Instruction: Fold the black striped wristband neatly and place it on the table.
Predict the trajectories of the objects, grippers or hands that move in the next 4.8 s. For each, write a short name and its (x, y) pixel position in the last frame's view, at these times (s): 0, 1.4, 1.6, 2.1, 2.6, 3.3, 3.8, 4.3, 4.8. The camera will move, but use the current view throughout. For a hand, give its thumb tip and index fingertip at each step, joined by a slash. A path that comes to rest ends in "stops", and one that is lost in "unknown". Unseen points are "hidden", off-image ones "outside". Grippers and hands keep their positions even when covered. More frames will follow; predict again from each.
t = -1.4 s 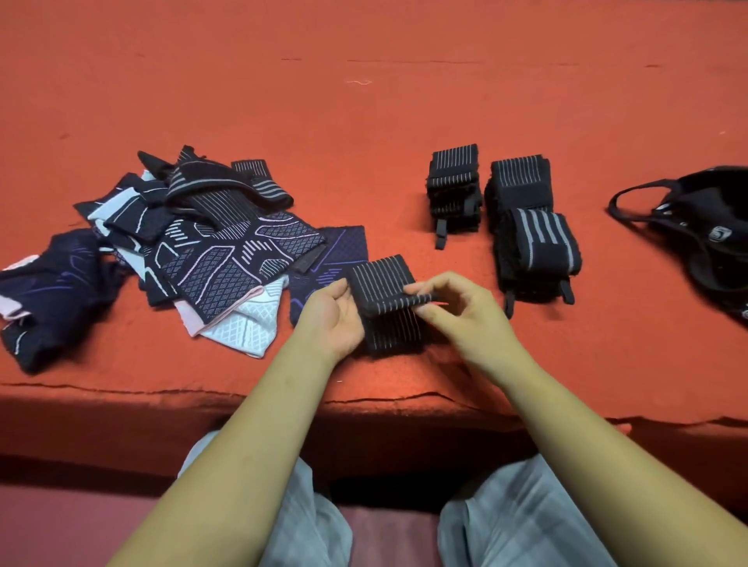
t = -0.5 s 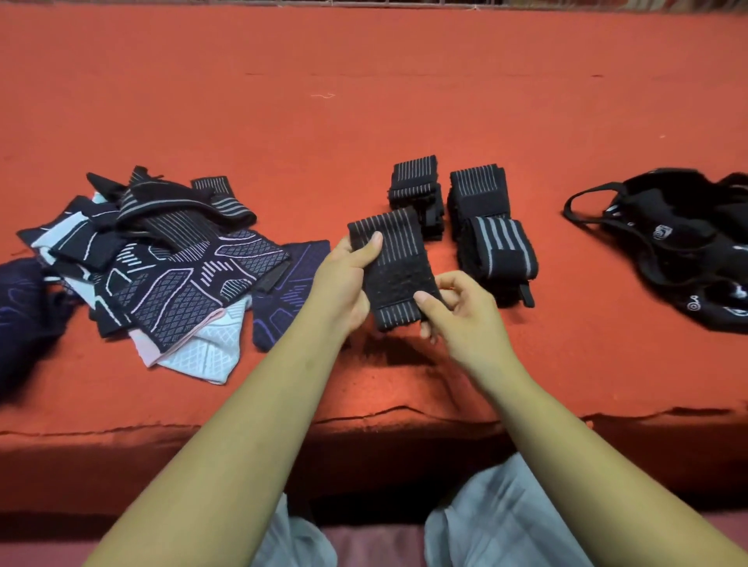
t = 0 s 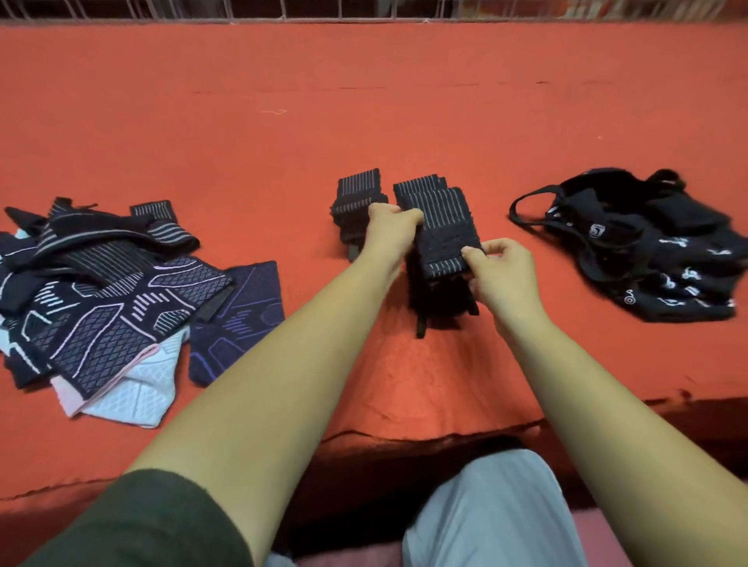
black wristband with thin white stripes: (445, 231) (446, 249) stops
black wristband with wide grey stripes: (105, 231) (105, 231) (105, 231) (94, 239) (80, 190) (163, 339) (197, 364) (222, 367) (270, 358)
dark patterned sleeve with pink trim: (123, 321) (123, 321) (123, 321) (123, 321) (123, 321) (123, 321) (123, 321) (140, 326) (170, 329)
left hand: (424, 222)/(408, 216) (84, 334)/(88, 322) (84, 337)/(63, 317) (85, 337)/(62, 316) (84, 336)/(63, 313) (82, 323)/(88, 319) (141, 315)/(129, 329) (103, 306)/(89, 321) (119, 330)/(123, 327)
right hand: (462, 246)/(469, 254) (219, 316)/(227, 298) (168, 299)/(184, 281) (130, 252)/(138, 238) (131, 179)/(127, 189) (220, 349)/(241, 355) (163, 305)/(194, 297) (194, 313)/(189, 324) (264, 322)/(259, 327)

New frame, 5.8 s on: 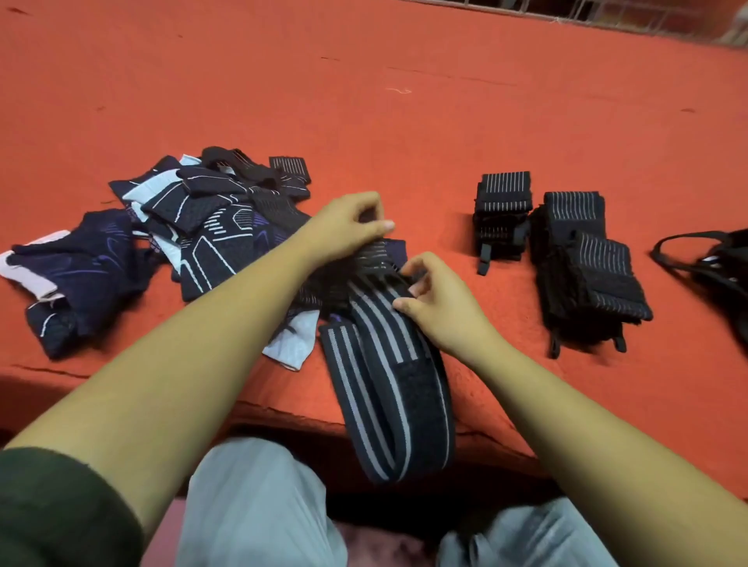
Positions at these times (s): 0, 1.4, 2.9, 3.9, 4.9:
black wristband with wide grey stripes: (395, 374) (395, 393) (467, 313) (432, 301) (439, 292)
dark patterned sleeve with pink trim: hidden (287, 320) (273, 315) stops
left hand: (392, 226)/(376, 228) (320, 261)/(308, 253) (476, 314)/(488, 300) (417, 259)/(421, 257) (413, 237)/(430, 228)
right hand: (394, 300)/(403, 277) (352, 295)/(359, 304) (495, 224)/(502, 217) (471, 217)/(473, 198) (461, 235)/(458, 221)

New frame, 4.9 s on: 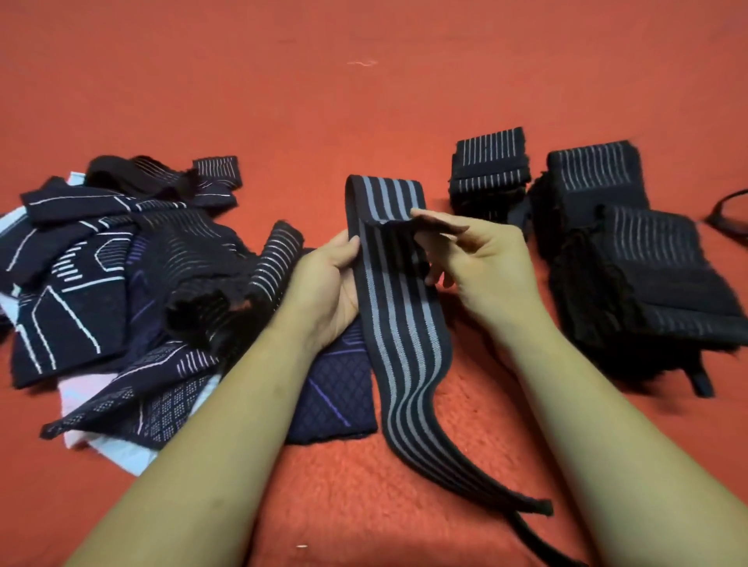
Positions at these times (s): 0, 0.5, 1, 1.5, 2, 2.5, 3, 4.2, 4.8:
black wristband with wide grey stripes: (403, 321) (405, 308) (400, 309) (412, 302) (443, 380) (443, 337) (402, 312) (402, 242) (383, 260)
left hand: (359, 244)/(385, 226) (368, 243)/(396, 225) (380, 227)/(413, 227) (412, 302)/(429, 267) (399, 373)/(439, 353) (409, 267)/(431, 275) (370, 224)/(400, 232) (386, 239)/(391, 211) (378, 233)/(372, 223)
right hand: (422, 234)/(412, 214) (413, 248)/(420, 223) (411, 247)/(427, 240) (429, 212)/(438, 218) (466, 191)/(485, 191) (450, 214)/(461, 197) (412, 287)/(384, 263) (419, 243)/(414, 216) (416, 226)/(405, 227)

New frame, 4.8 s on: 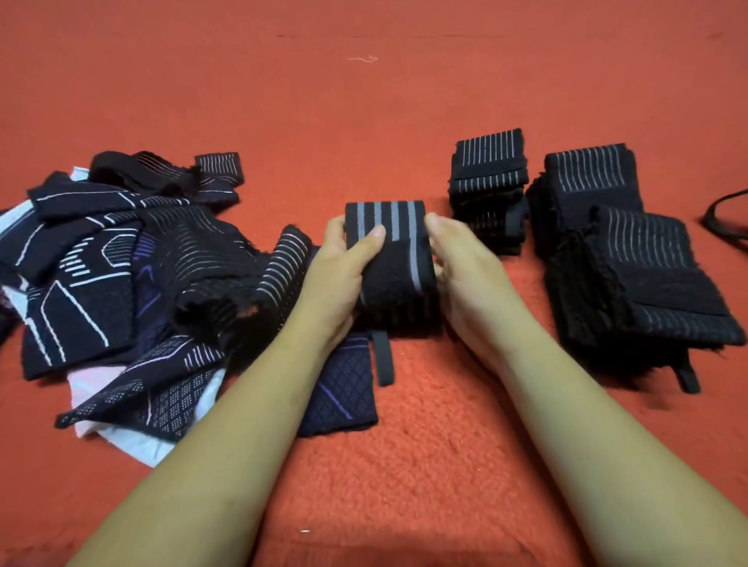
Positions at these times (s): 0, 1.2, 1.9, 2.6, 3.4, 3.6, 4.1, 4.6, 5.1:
black wristband with wide grey stripes: (393, 263) (478, 296) (505, 346) stops
black wristband with thin white stripes: (259, 295) (259, 295) (228, 315) (281, 242) (349, 339) (350, 343) (357, 408) (429, 521) (377, 493)
left hand: (380, 231)/(374, 222) (446, 311)/(440, 277) (214, 329)/(200, 271) (259, 306)/(256, 277) (274, 378)/(277, 294) (271, 375)/(279, 308) (266, 368)/(275, 307) (251, 357)/(271, 305) (234, 379)/(259, 371)
right hand: (417, 225)/(407, 226) (489, 305)/(495, 291) (273, 311)/(293, 308) (364, 141)/(284, 120) (397, 318)/(397, 326) (387, 337)/(403, 344) (389, 344)/(422, 382) (437, 414)/(458, 420) (425, 468)/(411, 411)

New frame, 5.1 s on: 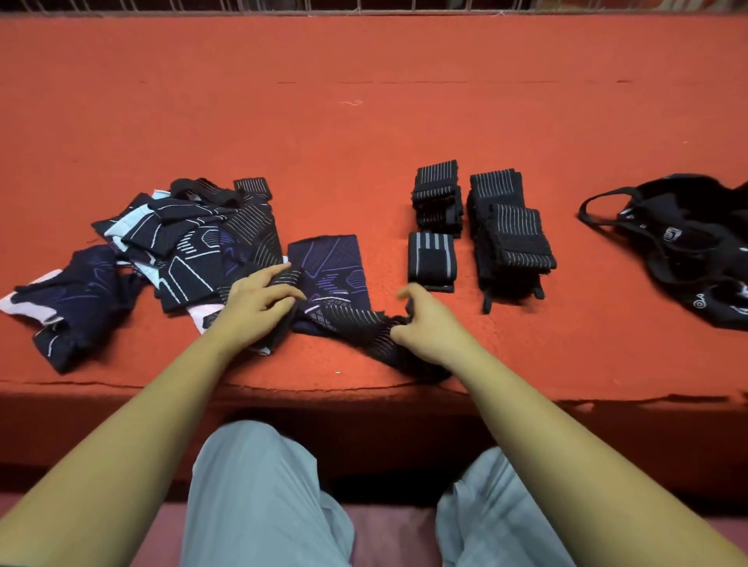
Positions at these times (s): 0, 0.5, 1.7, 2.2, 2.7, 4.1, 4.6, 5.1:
black wristband with thin white stripes: (374, 333) (332, 322) (410, 334) (363, 361) (399, 333) (408, 307) (402, 298) (388, 336)
left hand: (294, 300)/(304, 301) (309, 312)/(313, 299) (382, 285)/(392, 295) (392, 275)/(375, 287) (412, 319)/(419, 319) (410, 339)/(438, 335) (399, 306)/(436, 335) unknown
right hand: (398, 331)/(390, 307) (328, 337)/(320, 303) (403, 295)/(388, 292) (389, 288)/(402, 298) (421, 267)/(424, 270) (431, 208)/(435, 213) (443, 203)/(440, 203) (398, 317)/(391, 307)

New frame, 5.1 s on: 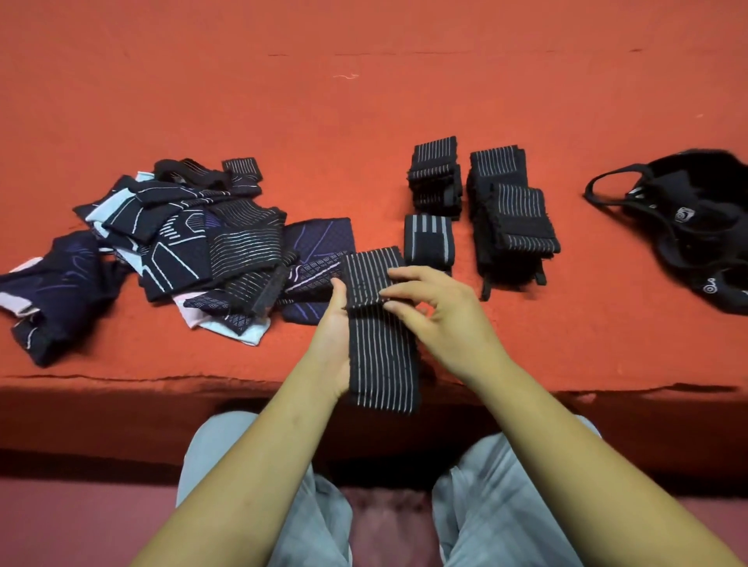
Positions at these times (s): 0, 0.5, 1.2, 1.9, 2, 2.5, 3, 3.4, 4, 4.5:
black wristband with thin white stripes: (381, 325) (382, 327) (408, 293) (382, 302) (389, 297) (407, 258) (431, 230) (430, 237) stops
right hand: (391, 306)/(383, 295) (406, 267)/(417, 240) (418, 211)/(425, 211) (407, 333)/(391, 314) (406, 327)/(401, 316) (426, 285)/(432, 281) (442, 264)/(452, 250) (445, 269)/(452, 256) (367, 259)/(368, 248) (259, 255)/(275, 258)

